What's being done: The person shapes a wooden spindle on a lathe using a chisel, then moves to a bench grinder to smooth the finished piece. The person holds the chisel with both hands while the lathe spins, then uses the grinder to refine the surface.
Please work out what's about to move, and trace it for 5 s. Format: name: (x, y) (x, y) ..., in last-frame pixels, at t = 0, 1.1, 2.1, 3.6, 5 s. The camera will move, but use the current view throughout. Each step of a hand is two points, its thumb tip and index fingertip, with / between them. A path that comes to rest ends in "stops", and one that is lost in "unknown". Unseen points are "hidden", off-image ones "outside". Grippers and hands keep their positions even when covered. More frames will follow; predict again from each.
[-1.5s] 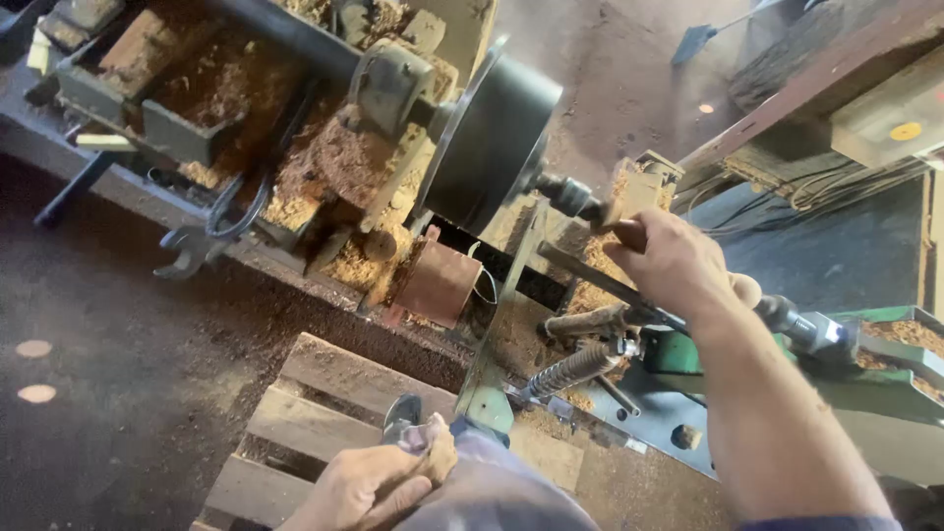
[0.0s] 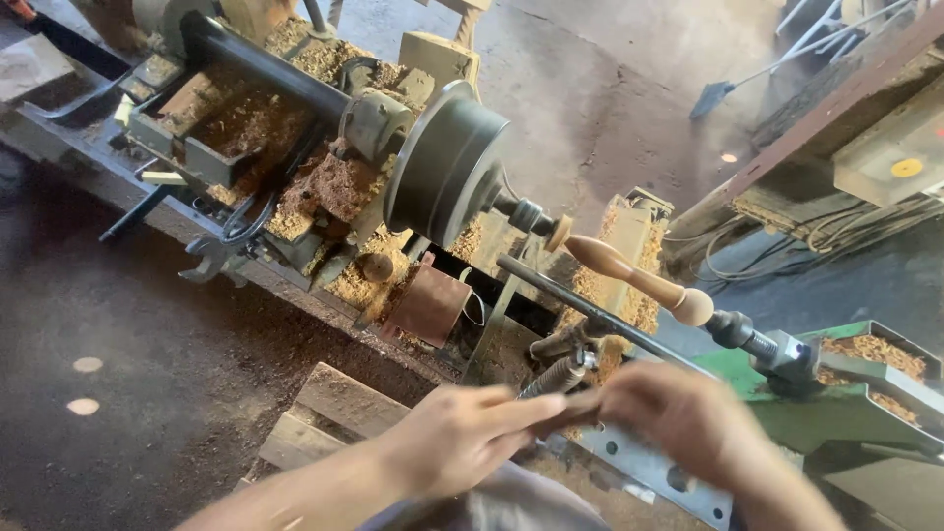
stained brownish cloth rag: (578, 409) (587, 241) (610, 250) (620, 258) (685, 287)
left hand: (522, 440)/(559, 400) (543, 294)/(568, 243) (558, 284)/(595, 243) (587, 295)/(618, 252) (668, 330)/(685, 286)
right hand: (608, 400)/(603, 400) (571, 227)/(594, 244) (604, 233)/(617, 250) (619, 247)/(629, 255) (700, 274)/(735, 270)

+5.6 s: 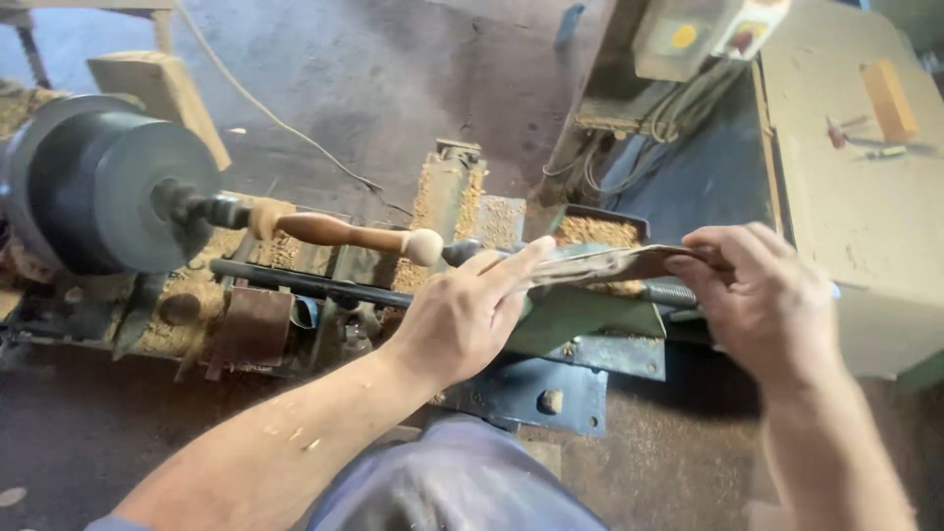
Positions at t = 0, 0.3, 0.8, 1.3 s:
stained brownish cloth rag: (605, 265) (614, 284) (596, 272) (559, 271)
left hand: (516, 294)/(545, 240) (550, 323)/(582, 270) (512, 322)/(541, 283) (388, 468)/(397, 455)
right hand: (674, 266)/(691, 238) (652, 321)/(665, 302) (644, 311)/(655, 292) (553, 452)/(553, 444)

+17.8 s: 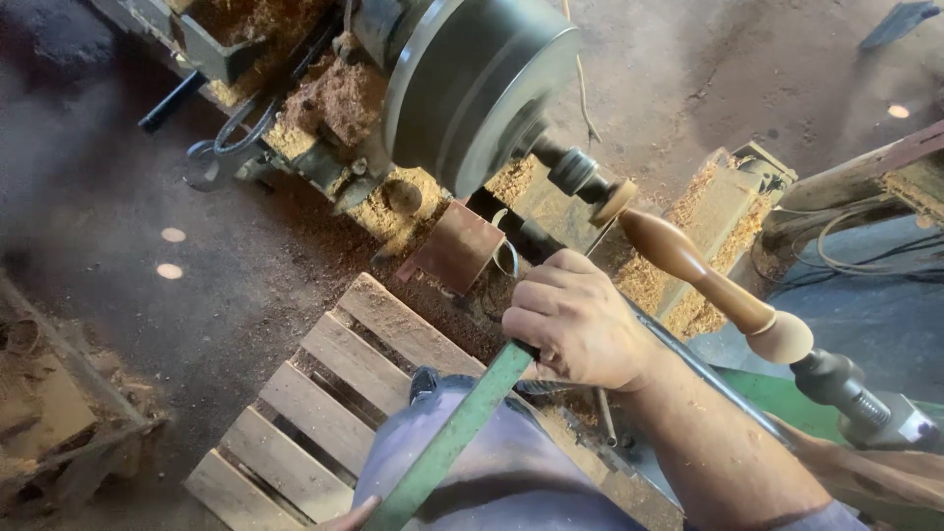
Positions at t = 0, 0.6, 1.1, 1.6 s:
long green-handled turning chisel: (472, 413) (456, 416) (463, 411) (416, 460)
right hand: (499, 385)/(521, 336) (486, 391)/(506, 333) (490, 385)/(500, 335) (466, 451)/(480, 401)

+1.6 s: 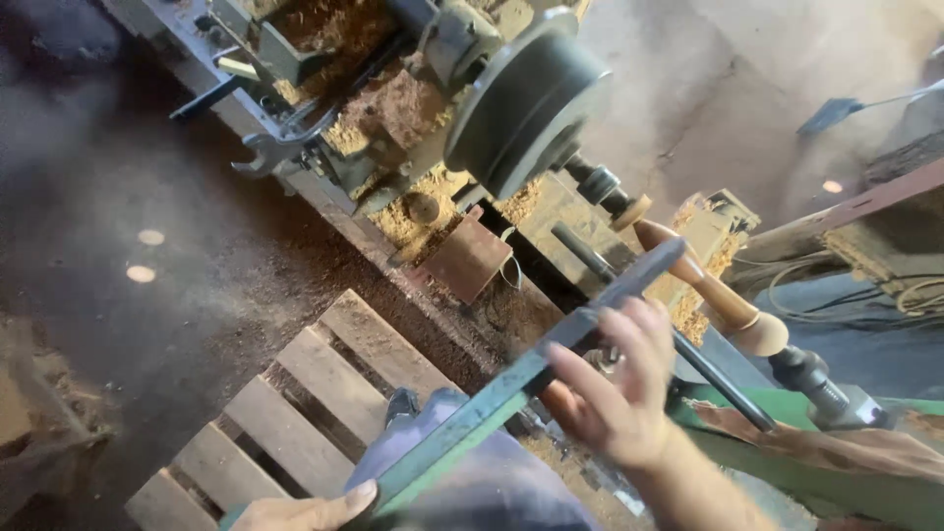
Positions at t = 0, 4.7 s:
long green-handled turning chisel: (499, 398) (636, 334)

